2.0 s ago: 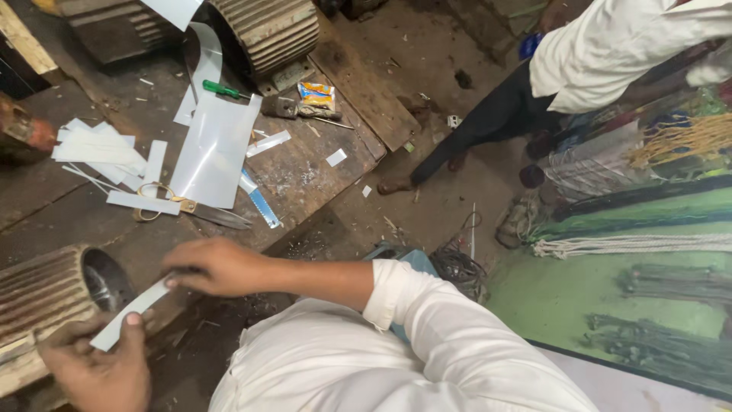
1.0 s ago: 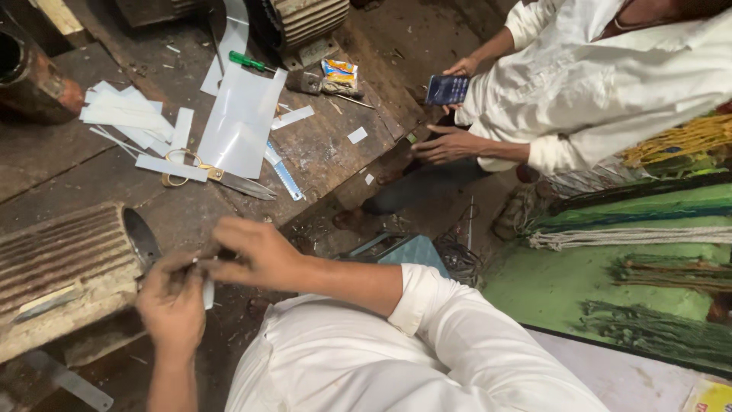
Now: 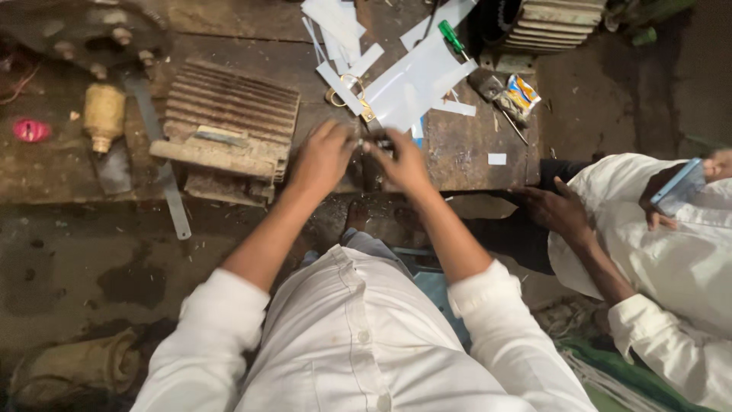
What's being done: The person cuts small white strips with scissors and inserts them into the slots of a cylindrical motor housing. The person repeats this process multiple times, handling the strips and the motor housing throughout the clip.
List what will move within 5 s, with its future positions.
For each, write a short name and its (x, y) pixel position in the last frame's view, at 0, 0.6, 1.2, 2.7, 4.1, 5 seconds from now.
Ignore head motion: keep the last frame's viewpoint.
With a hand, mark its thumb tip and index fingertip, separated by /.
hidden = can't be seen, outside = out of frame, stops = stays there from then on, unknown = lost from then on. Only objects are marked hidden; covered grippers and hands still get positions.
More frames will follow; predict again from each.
brass-handled scissors: (361, 109) (355, 118) (354, 141) (385, 130) (375, 150) (375, 114)
small white strip: (361, 142) (314, 143) (317, 146) (311, 117) (315, 146) (337, 127)
left hand: (347, 144)/(343, 138) (334, 169)/(336, 147) (334, 178)/(339, 156) (342, 136)/(339, 130) (334, 172)/(334, 157) (323, 120)/(314, 106)
right hand: (365, 147)/(371, 137) (353, 130)/(362, 117) (345, 149)/(355, 143) (357, 148)/(361, 135) (352, 143)/(346, 132) (337, 135)/(337, 110)

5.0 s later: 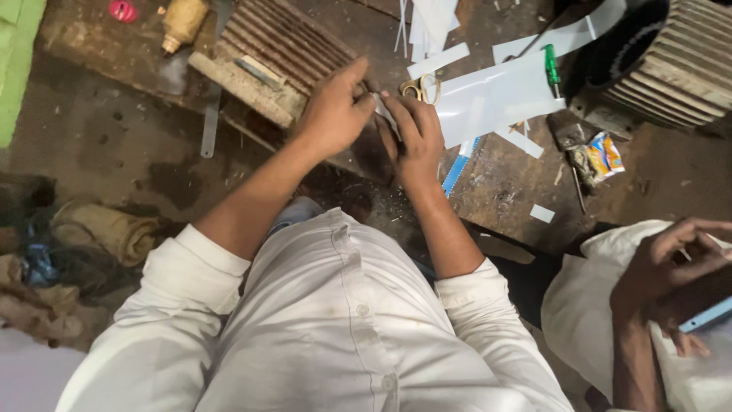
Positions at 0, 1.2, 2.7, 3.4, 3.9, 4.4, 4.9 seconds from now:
ribbed motor housing with mounting base: (274, 59) (300, 82) (298, 81) (277, 82) (282, 78) stops
small white strip: hidden hidden hidden hidden hidden (381, 82) (350, 135)
left hand: (371, 97)/(369, 80) (266, 39)/(258, 26) (268, 36)/(254, 19) (212, 44)/(240, 54) (229, 67)/(235, 58) (197, 109)/(207, 115) (306, 184)/(304, 180)
right hand: (380, 118)/(388, 92) (327, 117)/(330, 109) (327, 123)/(335, 108) (329, 142)/(327, 122) (372, 105)/(378, 90) (361, 142)/(381, 125) (361, 177)/(360, 162)

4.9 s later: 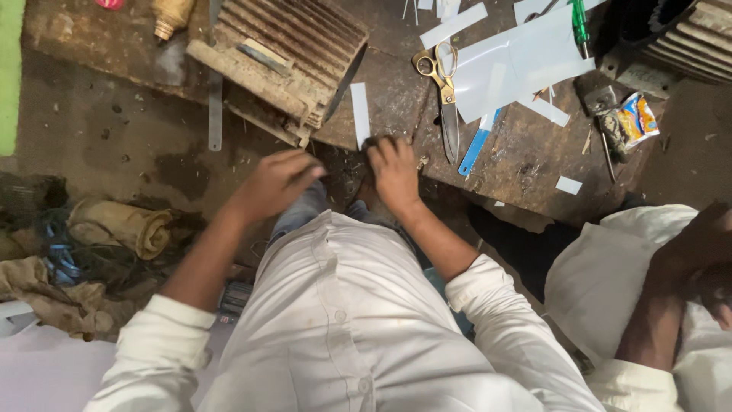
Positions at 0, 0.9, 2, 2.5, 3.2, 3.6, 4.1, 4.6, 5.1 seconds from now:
brass-handled scissors: (446, 94) (446, 94) (446, 94) (446, 94) (446, 94) (446, 94) (446, 94) (440, 100) (439, 107)
small white strip: (360, 114) (397, 139) (376, 148) (390, 148) (394, 164) (404, 185) (437, 102) (382, 96) (385, 96)
left hand: (319, 173)/(317, 167) (390, 136)/(396, 123) (374, 158)/(378, 123) (389, 142)/(387, 129) (397, 147)/(398, 140) (405, 156)/(404, 151) (426, 101)/(425, 93) (396, 129)/(404, 106) (397, 132)/(408, 107)
right hand: (374, 159)/(372, 143) (405, 159)/(415, 150) (391, 161)/(400, 145) (403, 160)/(409, 146) (408, 163)/(420, 157) (423, 169)/(429, 163) (439, 109)/(445, 109) (427, 93)/(437, 76) (419, 97)/(432, 94)

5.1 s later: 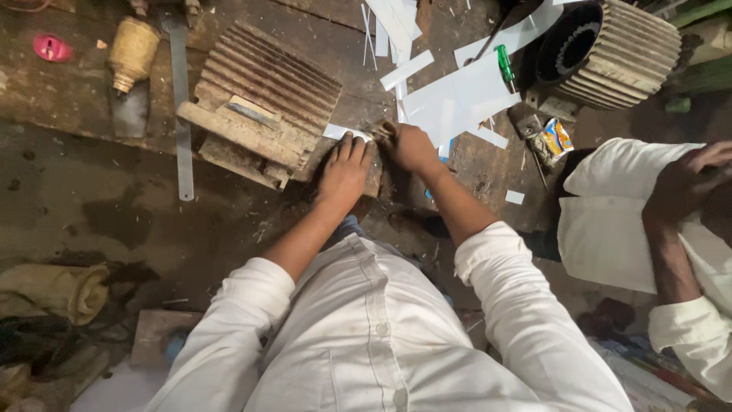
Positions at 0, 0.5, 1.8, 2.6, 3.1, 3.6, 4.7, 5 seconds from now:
ribbed motor housing with mounting base: (263, 103) (263, 103) (263, 103) (263, 103) (263, 103) (263, 103) (294, 116) (292, 116)
brass-handled scissors: (396, 140) (392, 136) (397, 144) (393, 157) (404, 118) hidden (408, 135) (408, 135)
small white strip: (348, 134) (346, 134) (341, 134) (353, 138) (335, 134) (396, 124) hidden hidden
left hand: (362, 165)/(370, 142) (364, 164)/(369, 152) (371, 157)/(371, 148) (365, 171)/(371, 154) (369, 158)/(382, 149) (386, 109)/(382, 82) (271, 80)/(261, 69) (264, 81)/(255, 70)
right hand: (378, 133)/(388, 129) (381, 134)/(391, 128) (387, 139)/(397, 127) (389, 153)/(387, 141) (397, 119)/(415, 112) (388, 134)/(403, 108) (305, 142)/(306, 134) (301, 138)/(302, 128)

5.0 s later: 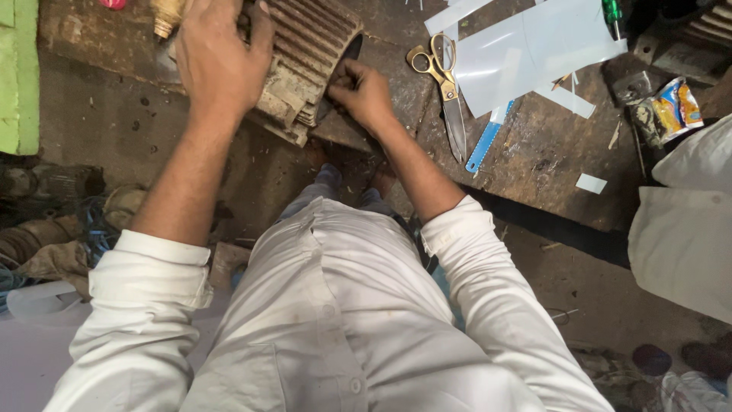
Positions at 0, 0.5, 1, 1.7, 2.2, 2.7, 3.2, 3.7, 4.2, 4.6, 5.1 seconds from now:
ribbed motor housing with mounting base: (297, 59) (297, 63) (298, 67) (288, 60) (304, 44) (365, 38) (392, 53) (387, 58) (382, 51) (388, 53) (314, 46)
left hand: (255, 14)/(245, 1) (254, 18)/(250, 10) (259, 24)/(247, 12) (292, 97)/(270, 52) (354, 94)/(323, 21) (247, 66)/(249, 60) (304, 79)/(300, 75) (308, 81)/(302, 74) (312, 78)/(308, 62) (284, 98)/(281, 83) (212, 55)/(227, 23)
right hand: (330, 89)/(333, 78) (344, 110)/(350, 81) (345, 106)/(348, 96) (334, 100)/(342, 86) (393, 45)/(369, 58) (417, 39)/(410, 23) (438, 31)/(418, 32) (432, 33)/(412, 32) (426, 29)/(407, 28) (438, 32)/(417, 30) (409, 68)/(395, 57)

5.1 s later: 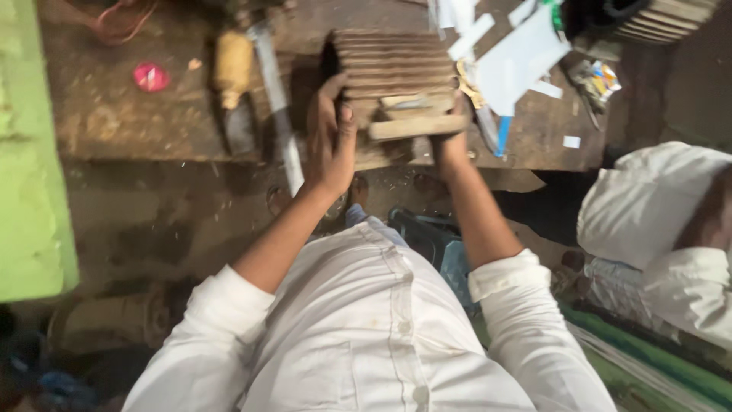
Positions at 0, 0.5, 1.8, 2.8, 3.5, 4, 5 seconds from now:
small white strip: (471, 35) (474, 35) (438, 103) stops
small white strip: hidden hidden (501, 140) (478, 163) (482, 149) (495, 155) (484, 171)
left hand: (352, 115)/(342, 85) (340, 62)/(341, 30) (494, 140)/(492, 132) (482, 147)/(476, 142) (461, 161)/(463, 134) (480, 153)/(487, 143) (502, 152)/(494, 145)
right hand: (463, 91)/(429, 85) (449, 57)/(457, 47) (507, 142)/(512, 132) (489, 159)/(493, 147) (497, 147)/(504, 136) (508, 168)/(510, 154) (497, 162)/(496, 158)

